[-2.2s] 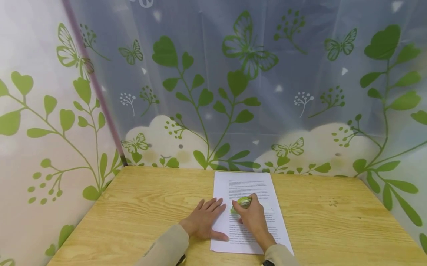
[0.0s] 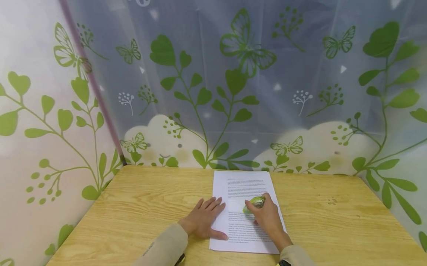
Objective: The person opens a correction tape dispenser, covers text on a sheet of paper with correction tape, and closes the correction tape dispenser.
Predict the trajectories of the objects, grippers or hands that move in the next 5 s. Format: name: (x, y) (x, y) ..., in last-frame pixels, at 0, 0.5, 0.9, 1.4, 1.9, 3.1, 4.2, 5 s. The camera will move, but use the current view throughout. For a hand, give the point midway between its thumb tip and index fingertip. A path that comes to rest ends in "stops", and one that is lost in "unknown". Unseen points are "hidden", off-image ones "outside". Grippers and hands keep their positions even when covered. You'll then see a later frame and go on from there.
green correction tape dispenser: (256, 203) (260, 203) (262, 204) (266, 204) (270, 205) (280, 205) (286, 205) (291, 206)
right hand: (249, 197) (253, 198) (255, 198) (259, 199) (263, 198) (272, 199) (279, 200) (283, 198)

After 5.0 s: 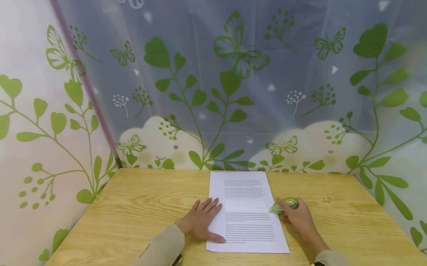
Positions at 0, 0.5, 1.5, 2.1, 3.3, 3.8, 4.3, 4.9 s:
green correction tape dispenser: (287, 205) (283, 205) (284, 205) (285, 205) (269, 194) (241, 203) (239, 204) (237, 205)
right hand: (279, 197) (274, 198) (275, 199) (277, 199) (263, 184) (236, 195) (234, 197) (232, 199)

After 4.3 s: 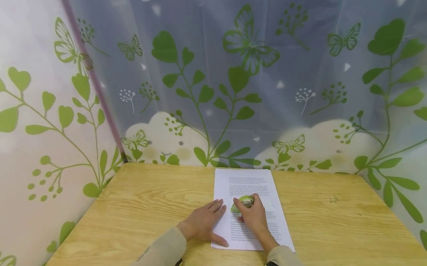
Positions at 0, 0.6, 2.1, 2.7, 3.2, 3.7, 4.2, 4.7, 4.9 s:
green correction tape dispenser: (244, 202) (243, 203) (248, 204) (252, 203) (253, 203) (257, 204) (261, 204) (264, 204) (265, 204)
right hand: (239, 195) (237, 197) (243, 197) (246, 198) (248, 199) (251, 199) (254, 200) (258, 200) (260, 200)

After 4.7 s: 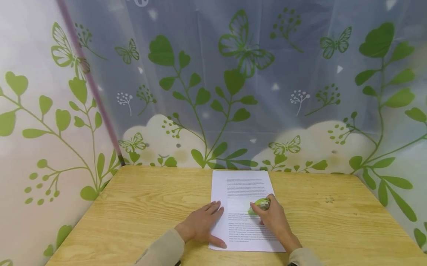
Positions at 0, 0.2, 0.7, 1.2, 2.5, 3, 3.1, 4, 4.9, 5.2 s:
green correction tape dispenser: (261, 205) (262, 205) (266, 205) (267, 205) (275, 205) (276, 205) (277, 205) (282, 206) (286, 206) (286, 206)
right hand: (255, 201) (257, 201) (259, 200) (260, 200) (267, 200) (269, 201) (270, 201) (274, 201) (278, 202) (278, 202)

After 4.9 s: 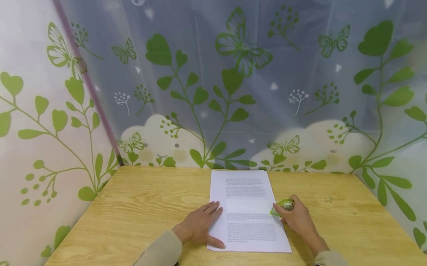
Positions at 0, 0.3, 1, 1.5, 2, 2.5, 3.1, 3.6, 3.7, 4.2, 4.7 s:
green correction tape dispenser: (284, 206) (285, 206) (292, 206) (264, 204) (241, 205) (240, 206) (239, 206) (242, 207) (243, 206) (245, 207) (248, 207)
right hand: (277, 202) (277, 202) (286, 196) (258, 195) (236, 197) (234, 198) (234, 200) (238, 201) (238, 200) (241, 201) (243, 201)

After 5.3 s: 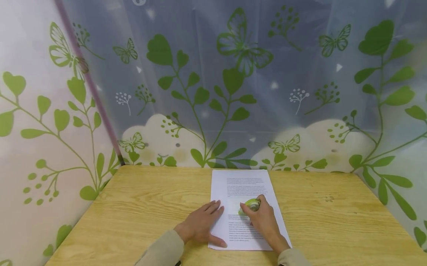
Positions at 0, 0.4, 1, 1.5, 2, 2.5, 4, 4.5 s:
green correction tape dispenser: (251, 206) (252, 206) (255, 207) (257, 207) (260, 207) (264, 206) (270, 206) (272, 206)
right hand: (245, 201) (247, 201) (249, 202) (252, 202) (254, 202) (258, 202) (263, 201) (264, 201)

